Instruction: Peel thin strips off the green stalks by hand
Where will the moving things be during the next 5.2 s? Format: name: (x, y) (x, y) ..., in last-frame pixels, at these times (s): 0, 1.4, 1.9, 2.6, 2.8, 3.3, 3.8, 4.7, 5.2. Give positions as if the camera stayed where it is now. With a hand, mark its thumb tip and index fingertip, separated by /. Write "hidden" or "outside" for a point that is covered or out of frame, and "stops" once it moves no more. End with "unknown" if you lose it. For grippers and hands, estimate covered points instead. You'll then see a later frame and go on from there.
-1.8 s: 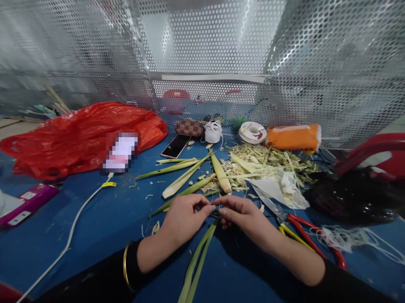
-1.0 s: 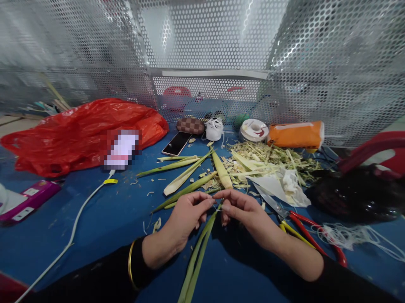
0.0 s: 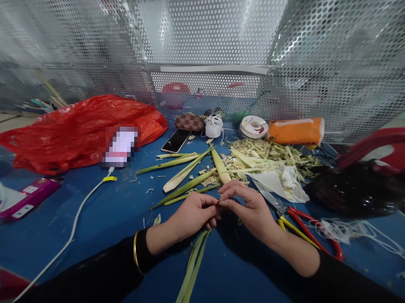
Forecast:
bunch of long green leaves: (197, 252) (198, 248) (193, 251) (196, 250) (196, 249) (195, 250) (193, 245) (198, 256) (184, 261)
left hand: (226, 211)/(222, 219) (218, 205)/(216, 204) (214, 200)/(216, 202) (217, 200)/(216, 204) (213, 198)/(216, 201) (203, 194)/(202, 202) (216, 193)/(211, 205) (225, 198)/(224, 207) (227, 208)/(224, 209)
right hand: (222, 200)/(223, 206) (224, 196)/(219, 195) (220, 203)/(216, 201) (223, 198)/(224, 202) (226, 196)/(227, 201) (223, 202)/(227, 213) (219, 203)/(224, 213) (222, 198)/(224, 204) (240, 218)/(235, 223)

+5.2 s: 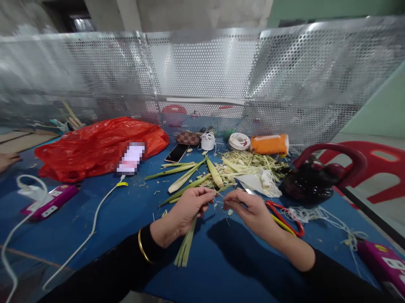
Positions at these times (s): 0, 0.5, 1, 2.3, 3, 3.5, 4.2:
bunch of long green leaves: (189, 233) (203, 234) (208, 221) (194, 211) (201, 197) (203, 195) (207, 198)
red and yellow scissors: (271, 210) (271, 210) (266, 207) (265, 230) (256, 243) (258, 245) (256, 236)
left hand: (219, 194)/(217, 198) (225, 190)/(218, 193) (227, 185)/(218, 188) (219, 186)/(214, 177) (216, 188)/(213, 173) (217, 188)/(212, 173) (216, 192)/(215, 174)
right hand: (228, 201)/(225, 205) (238, 228)/(230, 223) (285, 220)/(270, 204) (285, 224)/(252, 227) (256, 216)/(232, 234) (255, 218)/(233, 236) (254, 211)/(230, 229)

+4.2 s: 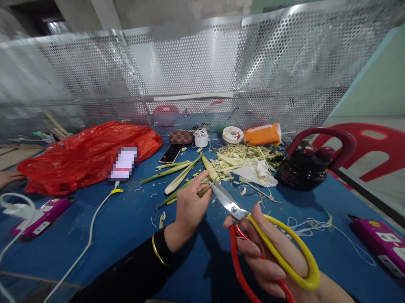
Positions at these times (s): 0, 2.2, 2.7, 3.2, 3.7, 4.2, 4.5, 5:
bunch of long green leaves: (199, 196) (192, 189) (184, 201) stops
red and yellow scissors: (250, 229) (252, 221) (255, 228) stops
tangle of white string: (304, 226) (304, 226) (295, 203) (299, 204) (317, 189) (310, 217) (280, 215) (294, 216)
left hand: (212, 189)/(209, 171) (206, 182)/(205, 184) (227, 191)/(228, 189) (276, 202)/(274, 209) (237, 174)/(228, 176) (236, 186)/(230, 191) (246, 186)/(245, 195) (230, 176)/(229, 184)
right hand: (250, 203)/(227, 224) (264, 227)/(257, 219) (284, 209)/(284, 211) (291, 206)/(288, 210) (327, 190)/(323, 196) (293, 193)/(282, 187) (241, 198)/(239, 203) (262, 197)/(258, 200)

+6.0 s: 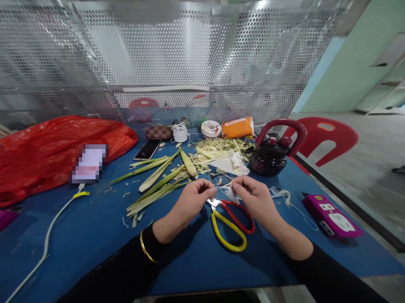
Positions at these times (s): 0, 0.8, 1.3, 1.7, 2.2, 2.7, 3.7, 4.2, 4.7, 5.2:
tangle of white string: (231, 191) (229, 189) (221, 193) (222, 195) (224, 193) (224, 192) (218, 201) (217, 205) stops
left hand: (219, 190)/(216, 193) (199, 177)/(196, 168) (220, 190)/(220, 192) (223, 192)/(223, 194) (219, 189)/(220, 190) (219, 189)/(217, 193) (217, 185)/(215, 192) (223, 192)/(221, 196) stops
right hand: (233, 184)/(232, 191) (231, 182)/(233, 190) (228, 191)/(228, 199) (226, 193)/(226, 198) (243, 181)/(238, 183) (233, 183)/(235, 191) (240, 180)/(237, 178) (237, 182)/(233, 182) (230, 187)/(234, 196) (233, 189)/(232, 187)

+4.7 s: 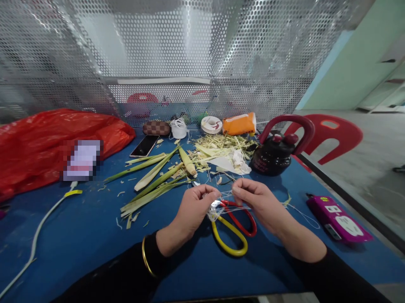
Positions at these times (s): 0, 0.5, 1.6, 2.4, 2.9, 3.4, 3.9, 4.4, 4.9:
left hand: (221, 192)/(219, 198) (222, 194)/(220, 200) (216, 188)/(213, 194) (220, 190)/(215, 193) (221, 190)/(216, 193) (217, 187)/(214, 191) (214, 187)/(212, 190) (224, 198)/(221, 203) (222, 196)/(219, 201)
right hand: (231, 188)/(235, 197) (234, 190)/(233, 188) (250, 172)/(247, 177) (223, 197)/(222, 201) (218, 199)/(217, 200) (223, 195)/(227, 204) (238, 184)/(242, 193) (244, 177)/(249, 189) (256, 168)/(258, 179)

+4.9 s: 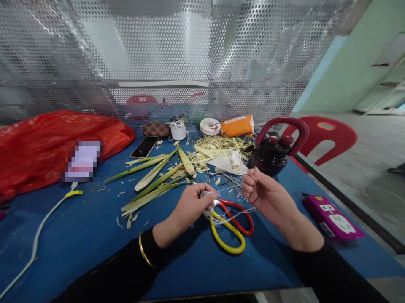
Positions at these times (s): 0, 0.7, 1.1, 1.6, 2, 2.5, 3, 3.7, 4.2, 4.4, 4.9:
red and yellow scissors: (222, 218) (222, 218) (222, 218) (222, 218) (221, 215) (262, 240) (265, 239) (278, 224) (268, 209) (285, 227) (285, 227)
tangle of white string: (214, 208) (228, 187) (255, 171) (246, 186) stops
left hand: (220, 196)/(217, 200) (235, 171)/(232, 175) (247, 164)/(252, 148) (241, 198)/(232, 205) (214, 194)/(213, 201) (206, 191)/(205, 198) (209, 194)/(208, 201) (170, 175)/(170, 181) (145, 184)/(145, 191) (107, 188)/(112, 191) (92, 169)/(103, 160)
right hand: (252, 168)/(255, 178) (289, 156)/(281, 165) (294, 167)/(291, 184) (228, 216)/(228, 222) (238, 235)/(227, 218) (267, 259)/(251, 226) (269, 227)/(264, 251) (277, 229)/(267, 214) (272, 215)/(272, 211) (234, 199)/(229, 195) (189, 182)/(189, 187)

